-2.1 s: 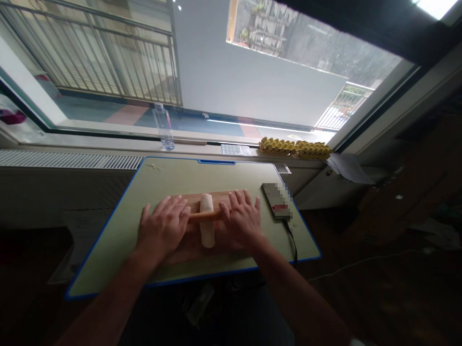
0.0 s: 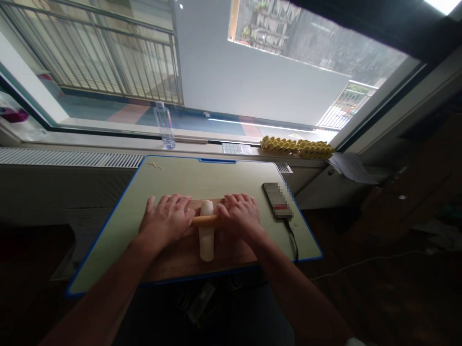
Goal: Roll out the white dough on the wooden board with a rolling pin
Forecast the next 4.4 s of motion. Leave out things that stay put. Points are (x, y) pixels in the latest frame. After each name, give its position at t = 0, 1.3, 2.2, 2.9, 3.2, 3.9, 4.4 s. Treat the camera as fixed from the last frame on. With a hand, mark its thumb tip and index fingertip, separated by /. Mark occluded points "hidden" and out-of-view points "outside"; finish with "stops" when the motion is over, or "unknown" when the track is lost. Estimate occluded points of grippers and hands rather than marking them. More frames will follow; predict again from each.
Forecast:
wooden rolling pin: (204, 220) (206, 222) (206, 205) (206, 205) (206, 207) (206, 214) (206, 219)
left hand: (189, 209)/(191, 198) (189, 214)/(192, 203) (192, 184)/(192, 182) (192, 183)/(190, 186) (192, 187)/(192, 187) (190, 201)/(191, 193) (190, 210)/(190, 199)
right hand: (220, 204)/(225, 199) (223, 209)/(228, 199) (215, 183)/(224, 181) (218, 181)/(227, 180) (218, 184)/(227, 182) (221, 197)/(226, 188) (222, 204)/(228, 193)

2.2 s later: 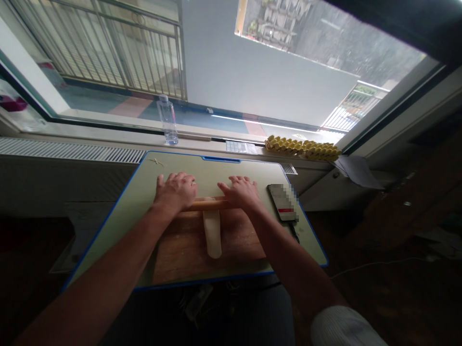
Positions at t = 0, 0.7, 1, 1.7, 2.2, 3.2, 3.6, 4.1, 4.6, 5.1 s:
wooden rolling pin: (208, 205) (208, 205) (208, 207) (208, 215) (208, 220) (207, 203) (206, 200) (207, 201) (207, 205) (208, 208)
left hand: (194, 183)/(195, 181) (194, 182)/(192, 185) (194, 186)/(194, 185) (193, 201)/(193, 192) (192, 211)/(192, 198) (192, 182)/(193, 178) (189, 175)/(190, 175) (190, 177)/(190, 176) (191, 184)/(191, 181) (192, 189)/(192, 186)
right hand: (219, 183)/(227, 180) (222, 180)/(230, 180) (222, 184)/(230, 182) (224, 198)/(230, 188) (226, 205)/(232, 194) (219, 180)/(228, 177) (220, 174)/(229, 173) (223, 174)/(231, 174) (222, 182)/(230, 178) (225, 190)/(228, 182)

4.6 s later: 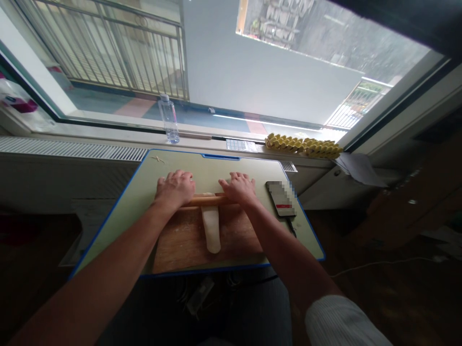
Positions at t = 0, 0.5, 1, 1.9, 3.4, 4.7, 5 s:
wooden rolling pin: (206, 201) (207, 203) (208, 206) (209, 218) (207, 194) (208, 210) (208, 218)
left hand: (191, 180)/(191, 178) (192, 184)/(192, 182) (192, 191)/(194, 185) (196, 213)/(194, 198) (194, 172)/(194, 173) (196, 196)/(195, 191) (196, 212)/(192, 197)
right hand: (221, 179)/(229, 175) (223, 186)/(227, 179) (225, 192)/(228, 184) (226, 210)/(235, 196) (217, 172)/(226, 174) (224, 197)/(230, 192) (224, 209)/(235, 194)

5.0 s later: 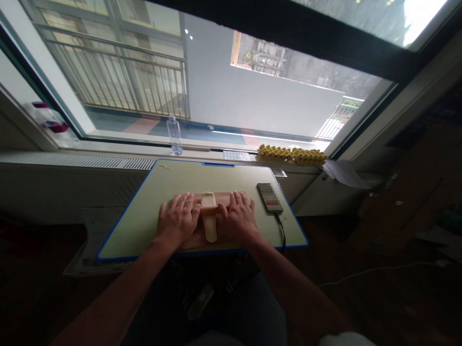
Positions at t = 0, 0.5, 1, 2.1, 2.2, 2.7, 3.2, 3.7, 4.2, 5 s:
wooden rolling pin: (207, 211) (207, 208) (206, 202) (205, 196) (206, 198) (207, 202) (207, 213) (206, 205) (206, 199) (206, 197)
left hand: (197, 206)/(194, 195) (197, 200)/(197, 193) (199, 189)/(197, 185) (200, 176)/(195, 169) (200, 177)/(196, 170) (201, 191)/(197, 183) (199, 210)/(193, 195) (200, 195)/(194, 188) (201, 183)/(197, 180) (200, 179)/(196, 177)
right hand: (221, 203)/(230, 193) (219, 198)/(226, 193) (217, 189)/(223, 187) (215, 175)/(228, 172) (215, 177)/(228, 173) (216, 191)/(228, 183) (217, 207)/(232, 193) (216, 195)/(225, 186) (214, 184)/(225, 178) (213, 179)/(224, 177)

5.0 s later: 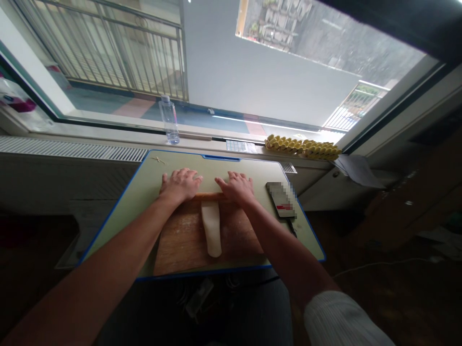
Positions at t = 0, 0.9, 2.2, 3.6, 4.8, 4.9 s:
wooden rolling pin: (207, 197) (208, 207) (208, 214) (207, 203) stops
left hand: (201, 176)/(196, 172) (200, 196)/(197, 190) (199, 196)/(197, 186) (198, 175)/(194, 172) (198, 188)/(195, 183) (198, 186)/(196, 182)
right hand: (216, 178)/(228, 174) (221, 197)/(228, 193) (216, 195)/(224, 187) (220, 175)/(227, 174) (219, 185)/(228, 182) (220, 183)/(228, 181)

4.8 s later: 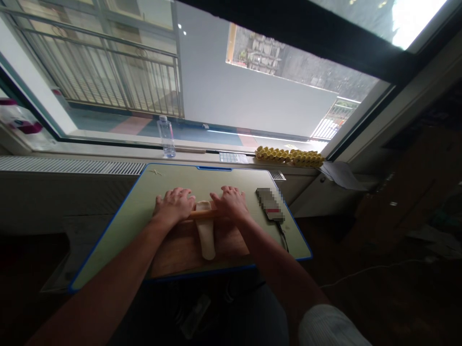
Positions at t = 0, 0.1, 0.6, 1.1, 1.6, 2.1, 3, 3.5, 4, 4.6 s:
left hand: (193, 196)/(191, 193) (193, 194)/(191, 191) (191, 183)/(189, 183) (192, 183)/(189, 180) (192, 192)/(189, 188) (191, 203)/(189, 199) (192, 200)/(190, 195) (191, 196)/(190, 193) (191, 187)/(188, 187) (190, 183)/(188, 182)
right hand: (213, 193)/(221, 190) (213, 191)/(221, 189) (212, 180)/(219, 180) (213, 182)/(220, 181) (212, 192)/(220, 189) (213, 199)/(219, 195) (211, 197)/(219, 194) (212, 192)/(220, 190) (212, 188)/(219, 186) (213, 181)/(220, 179)

